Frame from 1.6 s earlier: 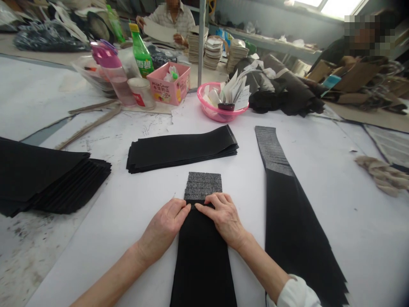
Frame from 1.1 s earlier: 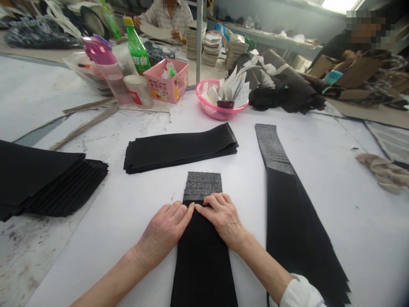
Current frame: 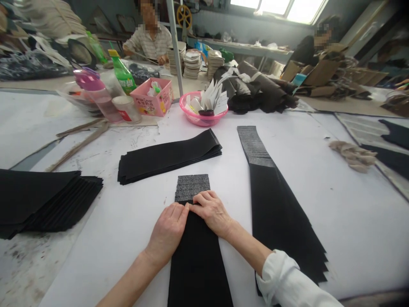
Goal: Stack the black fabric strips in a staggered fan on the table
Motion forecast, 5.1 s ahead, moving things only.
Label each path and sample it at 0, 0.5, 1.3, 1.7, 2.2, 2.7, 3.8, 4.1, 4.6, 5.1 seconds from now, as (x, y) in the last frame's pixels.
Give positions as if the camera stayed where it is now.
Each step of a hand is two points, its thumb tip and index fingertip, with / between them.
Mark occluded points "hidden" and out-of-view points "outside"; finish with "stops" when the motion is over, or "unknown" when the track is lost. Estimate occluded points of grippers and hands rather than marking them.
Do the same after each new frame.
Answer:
black fabric strip: (198, 256) (200, 255) (200, 252) (200, 249) (200, 247) (201, 246) (198, 252) (198, 252) (196, 259) (198, 271)
left hand: (185, 214)/(190, 206) (185, 214)/(192, 205) (187, 215)/(197, 204) (191, 214)/(200, 203) (192, 213)/(203, 202) (194, 212)/(206, 202) (190, 213)/(199, 204) (178, 215)/(189, 205) (166, 222)/(176, 211) (164, 225)/(173, 220)
right hand: (193, 208)/(191, 208) (200, 208)/(196, 206) (207, 206)/(203, 204) (210, 205)/(206, 203) (212, 204)/(210, 204) (214, 205)/(209, 204) (214, 210)/(204, 200) (215, 210)/(204, 200) (216, 211)/(204, 200) (201, 206)/(202, 203)

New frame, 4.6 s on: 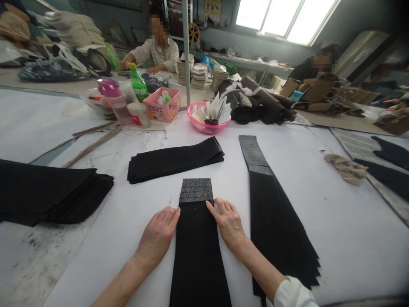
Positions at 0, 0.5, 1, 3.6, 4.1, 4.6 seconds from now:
black fabric strip: (198, 256) (200, 264) (199, 270) (219, 207) (171, 151) (175, 158)
left hand: (171, 220)/(180, 211) (169, 223)/(178, 218) (172, 219)/(172, 207) unknown
right hand: (217, 212)/(207, 202) (204, 207)/(204, 204) (202, 211)/(204, 210) (269, 146)/(257, 156) (226, 129)/(224, 138) (219, 145)/(221, 144)

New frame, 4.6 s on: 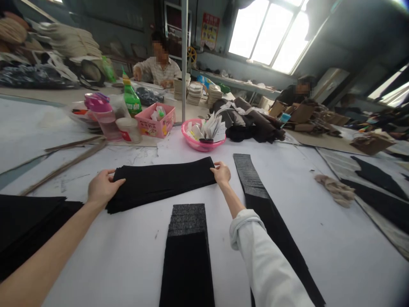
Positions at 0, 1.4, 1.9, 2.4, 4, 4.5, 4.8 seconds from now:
black fabric strip: (166, 180) (164, 193) stops
black fabric strip: (278, 243) (278, 243) (278, 243) outside outside outside outside

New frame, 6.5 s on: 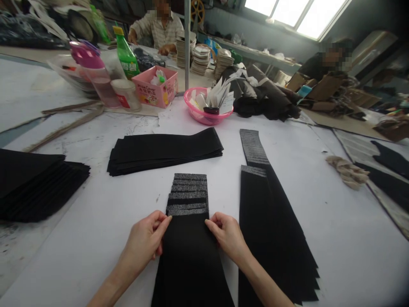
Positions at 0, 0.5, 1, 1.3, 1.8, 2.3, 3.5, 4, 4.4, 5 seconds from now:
left hand: (174, 217)/(169, 230) (173, 214)/(166, 228) (171, 213)/(165, 226) (170, 214)/(164, 226) (171, 214)/(165, 226) (173, 215)/(166, 227) (174, 214)/(166, 227) (173, 216)/(166, 228) (174, 216)/(166, 228) (170, 217)/(166, 218)
right hand: (208, 220)/(211, 231) (207, 219)/(211, 230) (205, 218)/(212, 230) (205, 218)/(212, 230) (206, 218)/(212, 229) (208, 218)/(212, 229) (208, 218)/(211, 229) (208, 220)/(211, 227) (207, 218)/(207, 213) (203, 221)/(193, 213)

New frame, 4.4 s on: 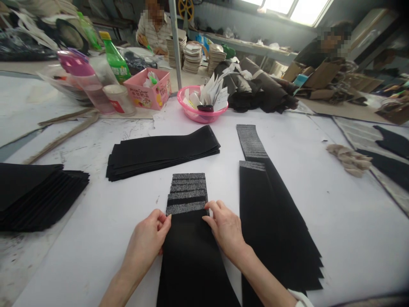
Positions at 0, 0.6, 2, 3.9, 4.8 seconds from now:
black fabric strip: (193, 263) (195, 269) outside (189, 285) (190, 271)
left hand: (173, 216)/(167, 228) (170, 217)/(166, 218) outside outside (176, 236)/(182, 223)
right hand: (207, 216)/(206, 211) (203, 218)/(192, 212) (201, 221)/(189, 215) (207, 221)/(189, 214) (207, 218)/(208, 212)

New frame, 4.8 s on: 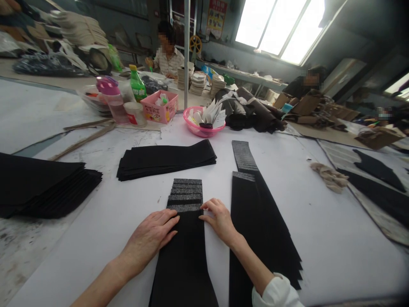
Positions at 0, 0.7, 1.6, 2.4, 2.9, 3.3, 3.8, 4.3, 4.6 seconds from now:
left hand: (174, 229)/(180, 219) (174, 224)/(180, 220) (173, 212)/(176, 204) (173, 211)/(175, 211) (171, 215)/(175, 211) (170, 213)/(174, 212) (169, 208)/(173, 209) stops
right hand: (201, 216)/(203, 211) (187, 209)/(188, 205) (185, 210)/(184, 203) (183, 208)/(183, 210) (184, 210)/(179, 209) (184, 210)/(179, 209) (184, 208)/(179, 205) stops

